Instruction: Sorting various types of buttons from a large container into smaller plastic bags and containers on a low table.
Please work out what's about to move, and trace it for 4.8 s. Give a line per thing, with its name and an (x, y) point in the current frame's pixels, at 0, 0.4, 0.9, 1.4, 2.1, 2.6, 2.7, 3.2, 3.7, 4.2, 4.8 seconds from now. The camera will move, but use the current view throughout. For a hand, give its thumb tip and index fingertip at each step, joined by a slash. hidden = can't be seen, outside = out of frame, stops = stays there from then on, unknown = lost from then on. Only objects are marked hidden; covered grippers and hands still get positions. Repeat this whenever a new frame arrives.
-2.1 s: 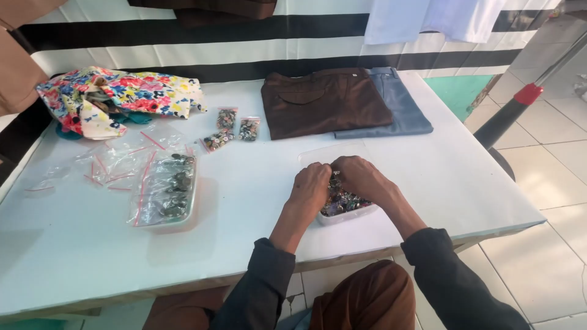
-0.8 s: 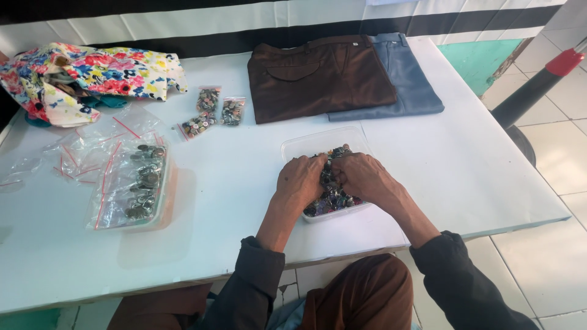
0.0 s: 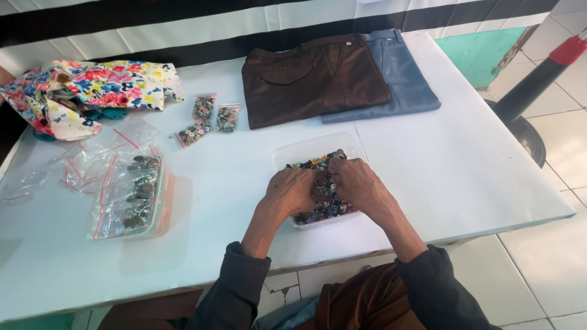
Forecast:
dark round button: hidden hidden hidden hidden hidden hidden hidden (284, 169) (218, 211) (222, 208) (223, 207)
dark round button: hidden hidden hidden hidden hidden hidden hidden (294, 168) (227, 209) (229, 207) (233, 207)
left hand: (309, 196)/(313, 194) (309, 192)/(308, 195) (308, 190)/(309, 192) (308, 182)/(314, 176) (303, 183)/(309, 179) (303, 182)/(311, 179) (303, 183)/(311, 177) (278, 176)/(281, 171) (217, 214)/(221, 209) (221, 213)/(221, 204) (276, 188)/(277, 175)
right hand: (337, 179)/(335, 181) (337, 190)/(330, 188) (335, 178)/(328, 180) (331, 181)/(326, 179) (327, 181)/(321, 177) (329, 173)/(322, 169) (326, 175)/(320, 172) (299, 170)/(287, 167) (231, 210)/(225, 207) (231, 212)/(227, 197) (334, 166)/(323, 160)

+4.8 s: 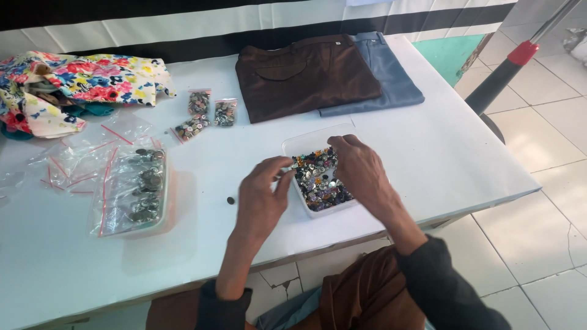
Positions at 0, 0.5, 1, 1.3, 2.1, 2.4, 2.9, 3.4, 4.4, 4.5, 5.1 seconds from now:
dark round button: hidden hidden hidden hidden hidden hidden hidden hidden (328, 155) (329, 152) (238, 206)
dark round button: hidden hidden hidden hidden hidden hidden hidden hidden (342, 150) (337, 151) (248, 201)
left hand: (293, 172)/(293, 160) (313, 176)/(316, 168) (326, 169)/(324, 153) (322, 167)/(321, 161) (318, 161)/(322, 159) (316, 159)/(321, 157) (317, 160)/(321, 158) (315, 164)/(318, 155) (320, 160)/(328, 155) (324, 157)/(330, 153) (233, 212)/(234, 205)
right hand: (342, 152)/(330, 147) (343, 171)/(338, 163) (336, 151)/(329, 149) (330, 159)/(325, 157) (340, 156)/(335, 157) (333, 160)/(327, 162) (337, 154)/(330, 164) (336, 153)/(331, 154) (338, 155)/(331, 151) (341, 153)/(332, 149) (249, 201)/(243, 199)

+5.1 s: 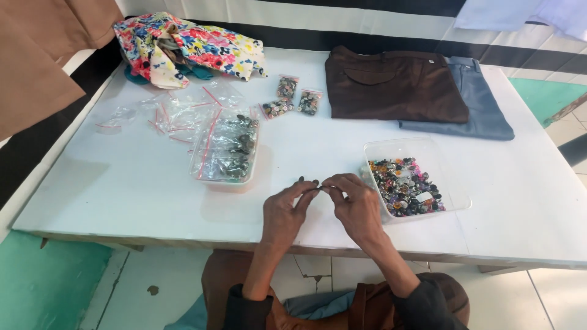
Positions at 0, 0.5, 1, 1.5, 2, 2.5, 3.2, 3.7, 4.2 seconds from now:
dark round button: (316, 189) (302, 186) stops
dark round button: (324, 187) (311, 187) stops
left hand: (314, 192)/(317, 187) (302, 191)/(301, 185) (301, 190)/(298, 186) (304, 190)/(298, 185) (305, 194)/(299, 184) (395, 180)/(406, 171) (394, 163)/(398, 156) (399, 166)/(403, 151) (394, 169)/(400, 166)
right hand: (328, 186)/(324, 183) (314, 191)/(312, 182) (314, 190)/(317, 177) (315, 191)/(315, 176) (317, 193)/(321, 176) (435, 175)/(419, 172) (411, 170)/(408, 171) (418, 165)/(405, 164) (427, 175)/(419, 170)

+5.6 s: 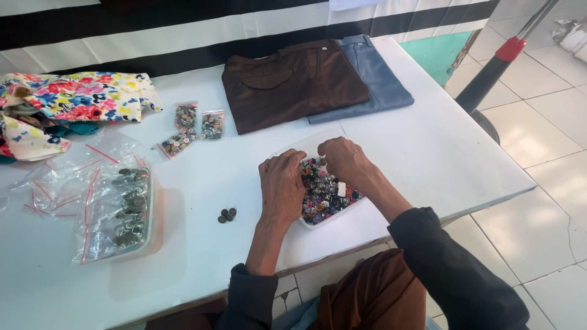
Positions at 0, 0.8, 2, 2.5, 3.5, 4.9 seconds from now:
left hand: (298, 166)/(306, 158) (308, 172)/(306, 160) (303, 177)/(308, 176) (304, 177)/(307, 174) (301, 174)/(307, 170) (220, 232)/(213, 223)
right hand: (331, 158)/(323, 154) (317, 163)/(310, 166) (328, 168)/(327, 164) (329, 163)/(322, 163) (319, 156)/(312, 156) (233, 228)/(232, 220)

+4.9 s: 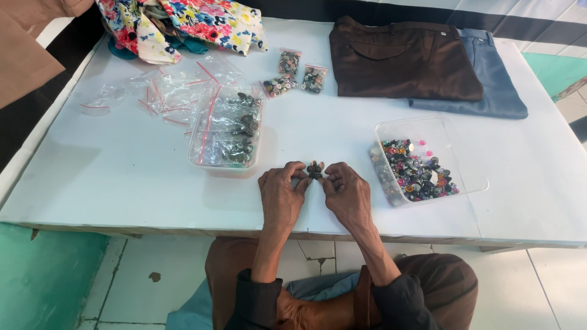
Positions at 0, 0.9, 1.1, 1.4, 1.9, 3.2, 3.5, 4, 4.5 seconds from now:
left hand: (309, 180)/(305, 171) (309, 179)/(305, 169) (309, 180)/(306, 170) (316, 179)/(312, 165) (394, 163)/(409, 147) (402, 156)/(406, 155) (402, 158)/(405, 156) (408, 154)/(413, 151) (409, 153)/(410, 152)
right hand: (324, 181)/(326, 173) (325, 180)/(327, 174) (325, 180)/(328, 173) (334, 181)/(333, 168) (419, 157)/(409, 155) (452, 175)/(428, 172) (450, 173)/(432, 165) (437, 164)/(420, 164) (439, 178)/(414, 183)

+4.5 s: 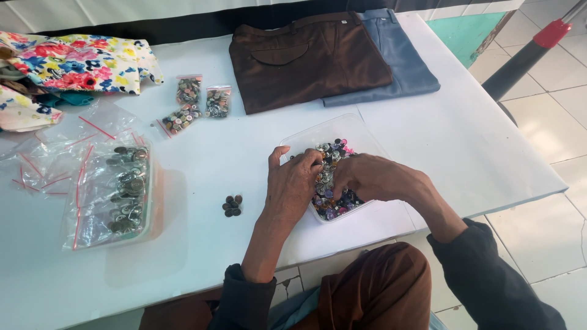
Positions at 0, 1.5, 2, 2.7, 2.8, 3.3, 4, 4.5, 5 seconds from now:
small round button: hidden hidden hidden hidden hidden hidden (319, 161) (314, 162) (225, 224)
left hand: (319, 165)/(320, 163) (317, 165)/(317, 163) (318, 166)/(319, 165) (313, 161)/(313, 162) (313, 160)/(312, 163) (313, 160)/(312, 160) (313, 166)/(316, 164) (311, 171)/(309, 169) (222, 232)/(224, 229)
right hand: (352, 185)/(331, 195) (332, 180)/(330, 181) (342, 153)/(334, 144) (328, 182)/(331, 182) (331, 183)/(333, 183) (332, 180)/(329, 182) (329, 163)/(317, 159) (326, 165)/(314, 158) (238, 222)/(229, 222)

